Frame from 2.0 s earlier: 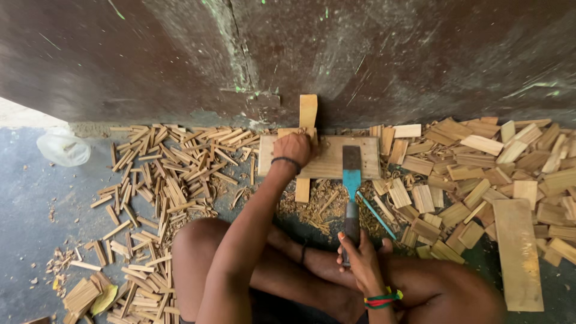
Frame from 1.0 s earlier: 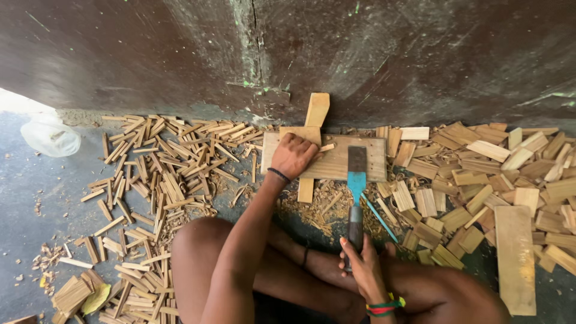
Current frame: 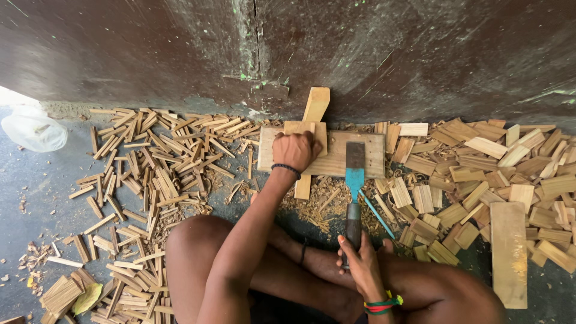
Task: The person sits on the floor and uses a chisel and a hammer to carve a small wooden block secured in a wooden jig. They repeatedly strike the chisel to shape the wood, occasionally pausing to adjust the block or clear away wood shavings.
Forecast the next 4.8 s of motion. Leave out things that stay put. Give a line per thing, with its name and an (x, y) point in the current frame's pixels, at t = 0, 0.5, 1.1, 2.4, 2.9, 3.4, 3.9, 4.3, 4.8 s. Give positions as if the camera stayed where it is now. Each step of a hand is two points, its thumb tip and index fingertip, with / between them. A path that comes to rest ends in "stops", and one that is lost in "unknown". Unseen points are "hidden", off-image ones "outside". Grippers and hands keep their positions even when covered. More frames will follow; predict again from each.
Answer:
chisel with teal blade and dark handle: (354, 202) (355, 202) (354, 202) (358, 205) (357, 206) (357, 203) (358, 207) (344, 218) (335, 219)
left hand: (317, 139)/(304, 148) (322, 139)/(304, 142) (310, 151)/(304, 132) (314, 156)/(311, 131) (312, 149)/(303, 125) (317, 162)/(310, 133) (317, 158)/(307, 124) (368, 210)/(371, 175) (366, 209)/(351, 204)
right hand: (340, 239)/(347, 236) (340, 239)/(346, 235) (344, 237)/(347, 235) (355, 242)/(354, 237) (356, 243)/(354, 236) (354, 240)/(355, 235) (352, 244)/(370, 224) (351, 260)/(359, 235) (343, 256)/(349, 233)

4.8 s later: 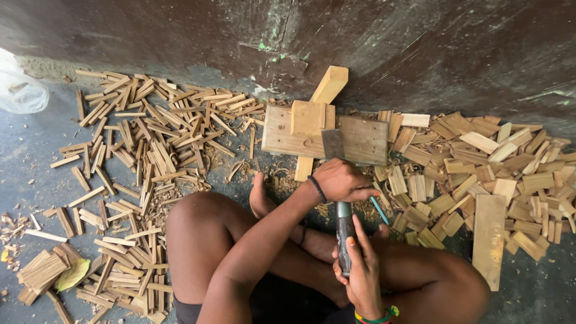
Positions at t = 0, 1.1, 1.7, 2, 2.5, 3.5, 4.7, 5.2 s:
chisel with teal blade and dark handle: (343, 203) (340, 201) (337, 195) (328, 169) (344, 182) (339, 199) (338, 195) (332, 186)
left hand: (376, 195)/(359, 189) (373, 191)/(358, 186) (370, 182)/(356, 180) (361, 156)/(353, 157) (381, 175)/(365, 166) (372, 187)/(359, 183) (368, 178)/(361, 178) (365, 173)/(348, 170)
right hand: (350, 239)/(354, 217) (349, 236)/(353, 215) (337, 233)/(348, 209) (326, 201)/(338, 179) (350, 214)/(354, 192) (347, 236)/(352, 212) (341, 232)/(350, 207) (329, 218)/(341, 193)

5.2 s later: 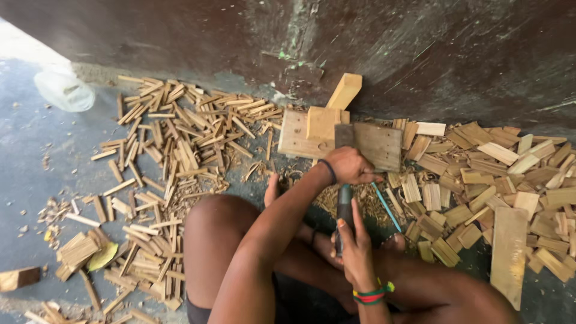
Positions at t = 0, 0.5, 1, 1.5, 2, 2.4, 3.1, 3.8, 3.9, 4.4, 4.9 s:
chisel with teal blade and dark handle: (345, 191) (342, 180) (349, 181) (353, 198) (348, 194) (344, 182) (387, 184) (368, 200) (369, 200) (369, 200) (359, 204)
left hand: (378, 180)/(362, 177) (369, 176)/(361, 174) (384, 173)/(381, 166) (385, 189)/(370, 182) (379, 180)/(374, 178) (374, 166)/(364, 166) (340, 151)/(332, 146) (337, 142)/(335, 127) (337, 141)/(332, 128) (335, 135)/(329, 125) (385, 188)/(380, 163)
right hand: (340, 222)/(353, 199) (335, 210)/(348, 189) (351, 213)/(358, 191) (357, 236)/(365, 210) (347, 229)/(357, 206) (337, 212)/(353, 189) (383, 219)/(394, 202) (365, 232)/(375, 215) (365, 231)/(376, 214) (365, 229)/(377, 213) (363, 242)/(371, 220)

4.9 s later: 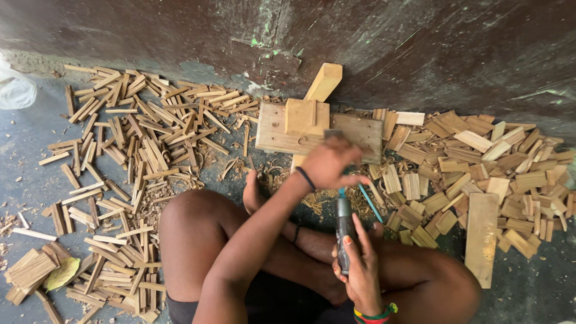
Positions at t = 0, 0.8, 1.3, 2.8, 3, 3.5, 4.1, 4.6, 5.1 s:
chisel with teal blade and dark handle: (342, 200) (331, 197) (321, 174) (336, 201) (335, 199) (327, 199) (325, 183) (325, 170) (370, 192)
left hand: (368, 183)/(362, 158) (362, 181)/(343, 179) (356, 159)/(343, 158) (366, 184)/(354, 181) (366, 182)/(351, 180) (359, 181)/(341, 180) (356, 163)/(339, 164) (360, 157)/(350, 154) (344, 167)/(340, 160)
right hand: (347, 239)/(354, 215) (336, 236)/(343, 211) (314, 210)/(329, 187) (344, 238)/(350, 211) (344, 237)/(350, 210) (328, 237)/(339, 210) (320, 218)/(335, 191) (319, 204)/(334, 181) (368, 225)/(376, 206)

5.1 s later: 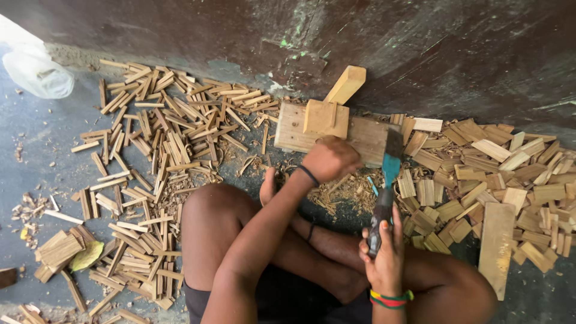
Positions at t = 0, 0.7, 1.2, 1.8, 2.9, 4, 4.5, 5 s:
chisel with teal blade and dark handle: (386, 191) (379, 195) (374, 193) (354, 194) (339, 165) (382, 194) (374, 196) (348, 196)
left hand: (361, 164)/(357, 158) (330, 128)/(326, 118) (333, 127)/(326, 110) (388, 187)/(370, 179) (372, 156)/(358, 150) (333, 129)/(329, 117) (335, 131)/(327, 104) (380, 188)/(364, 181)
right hand: (384, 222)/(391, 204) (375, 229)/(385, 210) (370, 229)/(381, 210) (362, 229)/(365, 206) (332, 196)/(347, 175) (379, 231)/(388, 211) (373, 231)/(383, 211) (356, 231)/(361, 209)

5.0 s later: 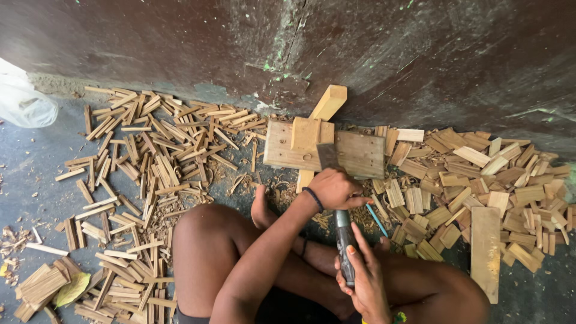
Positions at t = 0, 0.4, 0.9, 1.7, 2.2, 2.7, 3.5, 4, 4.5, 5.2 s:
chisel with teal blade and dark handle: (341, 213) (342, 213) (334, 204) (355, 206) (345, 217) (341, 216) (344, 212) (336, 209) (332, 193) (343, 206)
left hand: (371, 204)/(356, 198) (368, 197)/(353, 194) (362, 187)/(352, 184) (387, 199)/(377, 191) (373, 205)/(362, 198) (370, 198)/(361, 193) (370, 189)/(356, 189) (366, 188)/(349, 188) (367, 174)/(350, 173) (372, 197)/(356, 188)
right hand: (351, 249)/(354, 225) (351, 248)/(354, 224) (331, 236)/(344, 213) (360, 240)/(364, 218) (352, 252)/(356, 227) (350, 250)/(353, 225) (352, 247)/(356, 223) (336, 246)/(346, 219) (327, 228)/(341, 202) (350, 238)/(353, 215)

